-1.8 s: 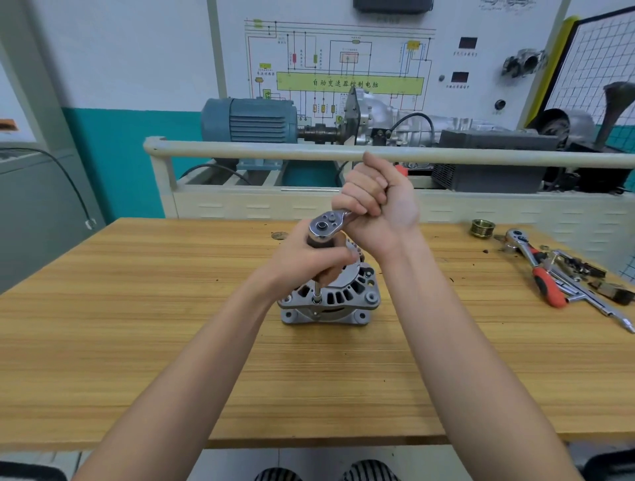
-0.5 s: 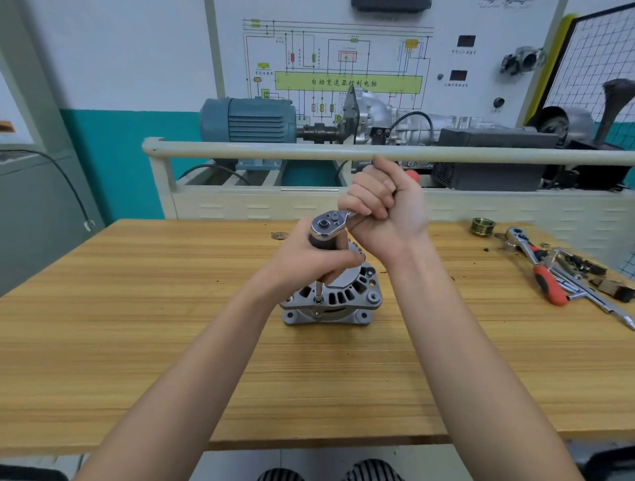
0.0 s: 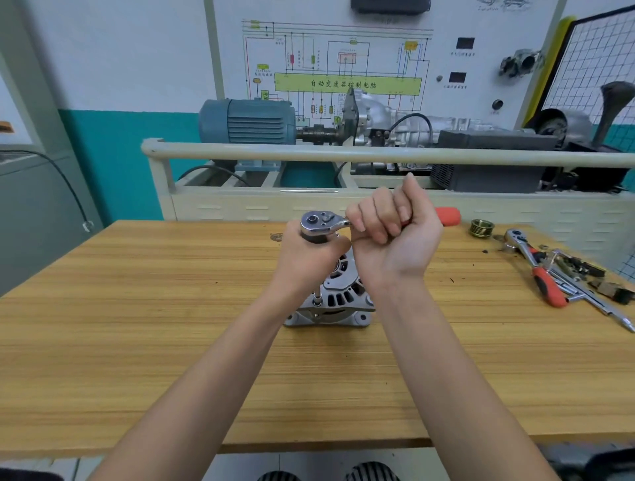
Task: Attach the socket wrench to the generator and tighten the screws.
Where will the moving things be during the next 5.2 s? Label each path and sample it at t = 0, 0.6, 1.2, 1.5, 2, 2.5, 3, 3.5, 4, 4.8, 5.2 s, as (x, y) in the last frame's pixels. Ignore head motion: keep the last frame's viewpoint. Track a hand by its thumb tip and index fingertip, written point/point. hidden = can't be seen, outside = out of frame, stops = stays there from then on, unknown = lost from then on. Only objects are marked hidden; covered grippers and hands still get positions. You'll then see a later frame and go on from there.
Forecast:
left hand: (340, 245)/(328, 249) (343, 242)/(326, 245) (343, 245)/(331, 247) (346, 249)/(327, 251) (349, 244)/(329, 248) (357, 259)/(333, 264) (345, 246)/(331, 254) (341, 241)/(325, 242) (350, 257)/(324, 255) (340, 257)/(324, 261) (348, 259)/(329, 263)
right hand: (396, 177)/(405, 219) (402, 189)/(402, 236) (391, 173)/(400, 212) (391, 172)/(400, 214) (404, 183)/(409, 225) (365, 159)/(389, 191) (386, 167)/(403, 205) (400, 188)/(403, 234) (369, 161)/(389, 194) (376, 165)/(392, 201) (372, 161)/(391, 197)

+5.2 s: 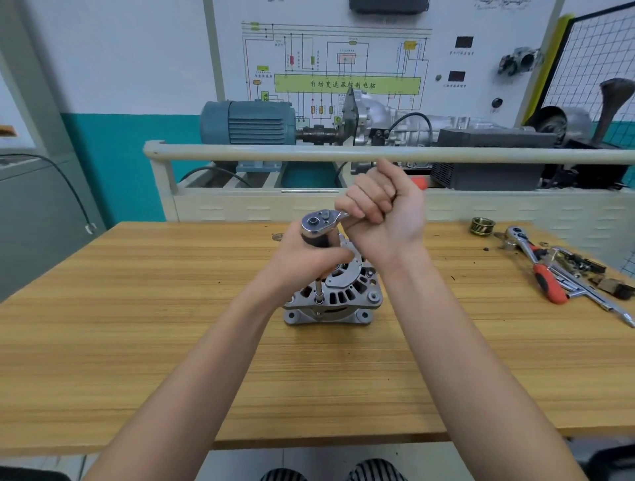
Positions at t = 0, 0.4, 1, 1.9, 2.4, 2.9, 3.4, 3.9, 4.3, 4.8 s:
left hand: (350, 257)/(330, 261) (344, 248)/(328, 247) (353, 260)/(331, 263) (341, 240)/(324, 243) (351, 254)/(332, 260) (350, 250)/(332, 255) (343, 244)/(326, 249) (348, 254)/(329, 258) (346, 250)/(331, 256) (344, 247)/(332, 249)
right hand: (371, 160)/(391, 195) (389, 170)/(399, 206) (365, 157)/(386, 188) (390, 175)/(397, 216) (366, 156)/(386, 189) (385, 162)/(400, 198) (398, 186)/(401, 230) (369, 158)/(390, 191) (395, 172)/(402, 212) (401, 186)/(405, 229)

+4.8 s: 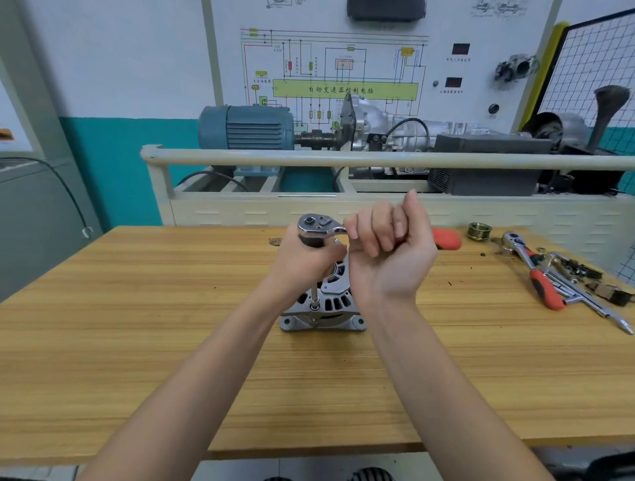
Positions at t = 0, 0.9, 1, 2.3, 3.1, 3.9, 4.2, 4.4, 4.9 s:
left hand: (338, 254)/(326, 256) (340, 256)/(324, 260) (351, 266)/(331, 274) (346, 256)/(328, 260) (354, 264)/(331, 272) (355, 267)/(332, 272) (344, 261)/(326, 266) (337, 253)/(326, 258) (343, 258)/(328, 263)
right hand: (395, 193)/(398, 237) (386, 175)/(397, 217) (371, 166)/(390, 201) (393, 179)/(404, 220) (370, 168)/(389, 203) (367, 167)/(388, 198) (383, 174)/(395, 212) (393, 182)/(399, 221) (387, 176)/(399, 213)

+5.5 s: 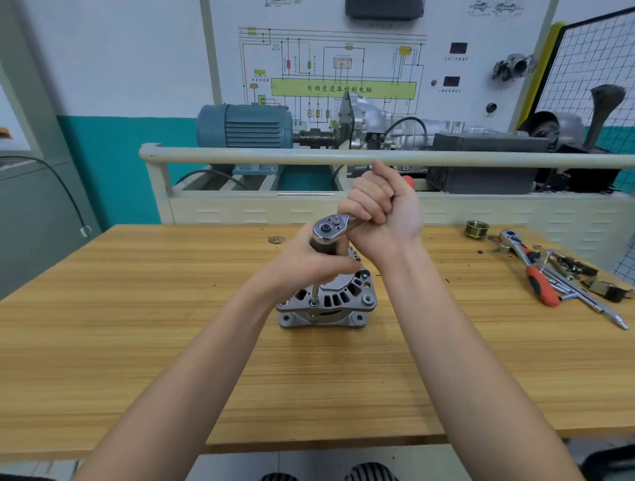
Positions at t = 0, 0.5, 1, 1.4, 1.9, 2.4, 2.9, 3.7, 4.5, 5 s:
ratchet socket wrench with red handle: (351, 219) (342, 219) (343, 224) (342, 218) (338, 221) (345, 226) (343, 220) stops
left hand: (360, 267)/(335, 268) (344, 255)/(323, 259) (334, 247)/(320, 246) (353, 265)/(329, 269) (342, 260)/(324, 263) (335, 248)/(326, 249) (349, 264)/(328, 268) (341, 256)/(325, 259) (340, 252)/(322, 259) (352, 263)/(329, 267)
right hand: (369, 165)/(391, 198) (378, 167)/(393, 204) (393, 183)/(396, 227) (364, 161)/(388, 195) (379, 170)/(393, 210) (397, 187)/(401, 231) (366, 164)/(390, 198) (378, 171)/(393, 207) (391, 183)/(397, 222) (362, 162)/(384, 193)

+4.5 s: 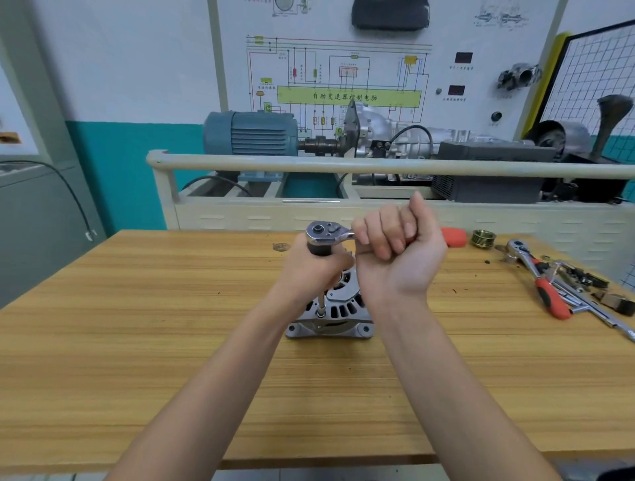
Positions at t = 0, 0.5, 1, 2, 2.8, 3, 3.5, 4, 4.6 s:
left hand: (349, 264)/(331, 271) (361, 275)/(339, 279) (354, 268)/(335, 276) (352, 268)/(329, 273) (357, 272)/(332, 275) (342, 252)/(331, 256) (357, 275)/(332, 281) (359, 276)/(337, 281) (352, 266)/(336, 274)
right hand: (402, 195)/(410, 235) (373, 173)/(396, 206) (389, 181)/(406, 220) (388, 179)/(404, 215) (391, 184)/(407, 223) (406, 201)/(406, 247) (379, 176)/(399, 212) (377, 175)/(397, 210) (399, 189)/(413, 232)

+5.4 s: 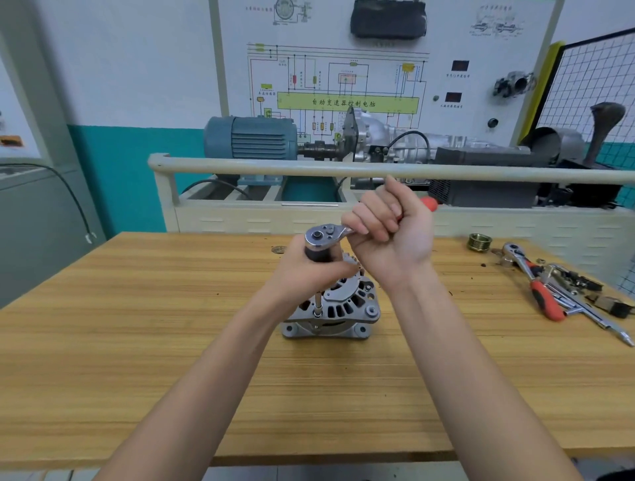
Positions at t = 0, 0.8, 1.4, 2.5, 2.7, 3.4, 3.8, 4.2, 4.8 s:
left hand: (356, 270)/(332, 273) (361, 270)/(333, 278) (353, 269)/(334, 274) (342, 263)/(326, 263) (345, 266)/(329, 269) (342, 257)/(328, 261) (358, 275)/(336, 279) (344, 270)/(328, 273) (342, 260)/(327, 263)
right hand: (379, 178)/(399, 213) (374, 175)/(397, 207) (375, 176)/(394, 209) (398, 200)/(404, 243) (395, 194)/(405, 234) (395, 196)/(405, 239) (372, 178)/(396, 208) (395, 195)/(405, 236) (402, 205)/(406, 249)

